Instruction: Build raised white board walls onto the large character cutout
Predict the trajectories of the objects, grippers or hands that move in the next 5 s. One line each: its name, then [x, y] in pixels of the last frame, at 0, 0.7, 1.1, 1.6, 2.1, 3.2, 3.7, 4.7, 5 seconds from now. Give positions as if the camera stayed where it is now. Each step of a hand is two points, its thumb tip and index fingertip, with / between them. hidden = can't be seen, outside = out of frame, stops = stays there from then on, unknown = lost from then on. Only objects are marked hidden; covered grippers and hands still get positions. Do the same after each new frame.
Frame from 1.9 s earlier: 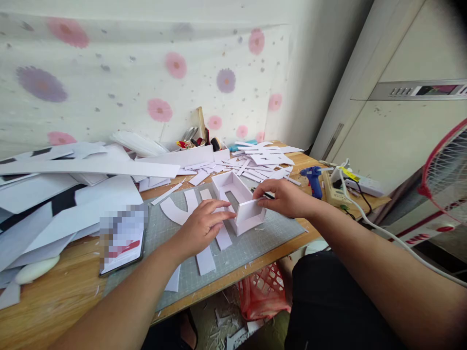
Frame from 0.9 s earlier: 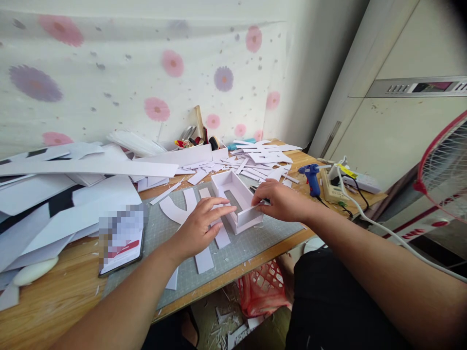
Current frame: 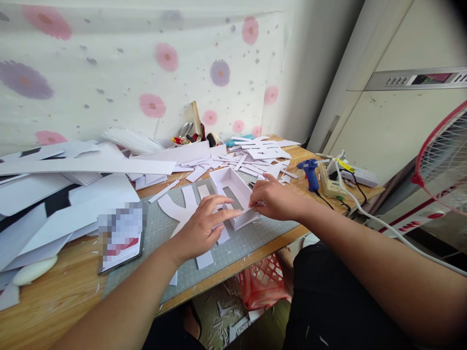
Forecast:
short white board wall strip: [247, 217] [245, 217] [241, 222] [238, 222] [239, 220] [248, 216] [248, 217] [243, 220] [243, 222]
left hand: [217, 222]/[242, 215] [220, 220]/[236, 211] [218, 217]/[234, 210] [218, 220]/[234, 212] [221, 221]/[236, 214] [223, 221]/[236, 211] [224, 225]/[238, 215] [221, 224]/[234, 214] [218, 223]/[234, 224]
right hand: [259, 206]/[253, 212] [255, 210]/[253, 212] [243, 217]/[247, 215] [243, 218]/[246, 216] [244, 216]/[245, 217] [259, 184]/[256, 188] [260, 204]/[259, 206] [246, 217]/[243, 215] [241, 215]/[243, 218]

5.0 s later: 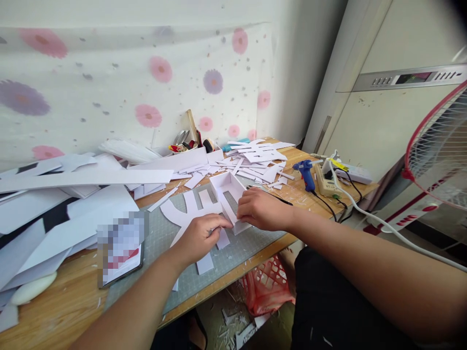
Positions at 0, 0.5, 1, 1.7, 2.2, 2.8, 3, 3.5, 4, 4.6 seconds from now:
left hand: [217, 229]/[233, 229] [223, 231]/[229, 233] [232, 225]/[231, 235] [232, 226]/[231, 235] [232, 227]/[231, 236] [231, 227]/[232, 235] [232, 227]/[232, 234] [222, 222]/[228, 208] [209, 224]/[208, 224] [191, 239]/[187, 240]
right hand: [239, 220]/[242, 223] [245, 204]/[242, 206] [254, 204]/[268, 216] [254, 206]/[266, 212] [261, 205]/[263, 210] [252, 202]/[257, 206] [261, 206]/[259, 206] [236, 215]/[251, 213] [199, 221]/[223, 229] [190, 224]/[205, 227]

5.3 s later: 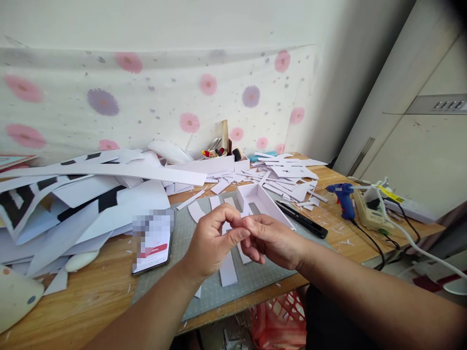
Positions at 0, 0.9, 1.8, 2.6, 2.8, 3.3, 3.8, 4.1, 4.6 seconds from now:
left hand: [250, 229]/[241, 232] [248, 225]/[244, 229] [253, 237]/[248, 241] [251, 234]/[247, 236] [249, 230]/[246, 233] [251, 228]/[249, 232] [245, 224]/[246, 223] [243, 222]/[242, 224] [241, 222]/[240, 224]
right hand: [245, 217]/[247, 244] [252, 219]/[263, 246] [249, 221]/[260, 248] [256, 226]/[256, 229] [256, 233]/[255, 230] [249, 232]/[255, 227] [253, 230]/[250, 219] [262, 232]/[250, 218] [266, 233]/[245, 219]

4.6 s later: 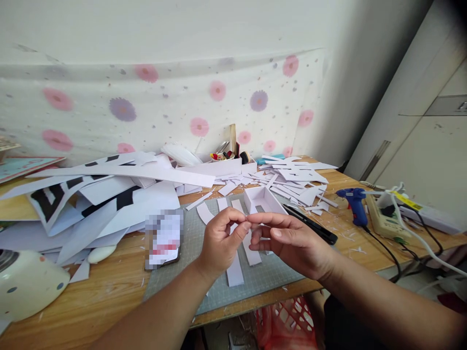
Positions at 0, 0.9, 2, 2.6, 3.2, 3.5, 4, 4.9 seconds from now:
left hand: [249, 223]/[248, 226] [254, 226]/[255, 227] [264, 238]/[268, 238] [261, 236]/[257, 236] [265, 237]/[267, 241] [267, 242]/[266, 245] [261, 233]/[260, 239] [229, 210]/[231, 213]
right hand: [273, 235]/[253, 220] [261, 232]/[254, 218] [263, 240]/[264, 245] [260, 235]/[256, 241] [264, 238]/[263, 245] [270, 241]/[271, 249] [265, 237]/[258, 241] [285, 243]/[277, 234]

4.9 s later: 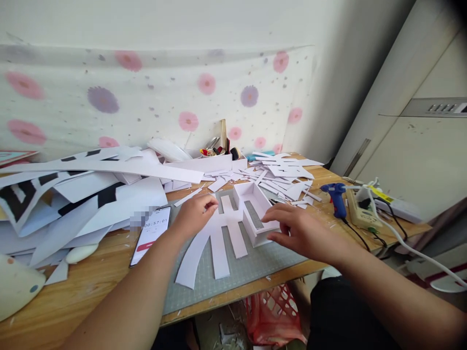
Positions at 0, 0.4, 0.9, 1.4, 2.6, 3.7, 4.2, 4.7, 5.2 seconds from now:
large white character cutout: [226, 221] [226, 219] [250, 233] [246, 251] [240, 244] [246, 250] [241, 251] stops
short white board wall strip: [266, 236] [278, 215] [293, 191] [256, 198] [254, 191] [262, 199] [258, 200] stops
black utility knife: [298, 225] [298, 225] [298, 225] hidden [294, 217] [313, 246] [308, 249] stops
left hand: [216, 206]/[218, 208] [203, 202]/[205, 204] [200, 195]/[200, 193] [212, 228]/[219, 197] [204, 222]/[208, 210] [254, 217]/[262, 210] [248, 217]/[259, 211] stops
right hand: [268, 235]/[262, 228] [251, 241]/[249, 213] [288, 205]/[289, 209] [263, 211]/[261, 214] [289, 215]/[284, 204] [288, 229]/[276, 222] [282, 234]/[274, 238] [277, 233]/[273, 236] [279, 229]/[274, 234]

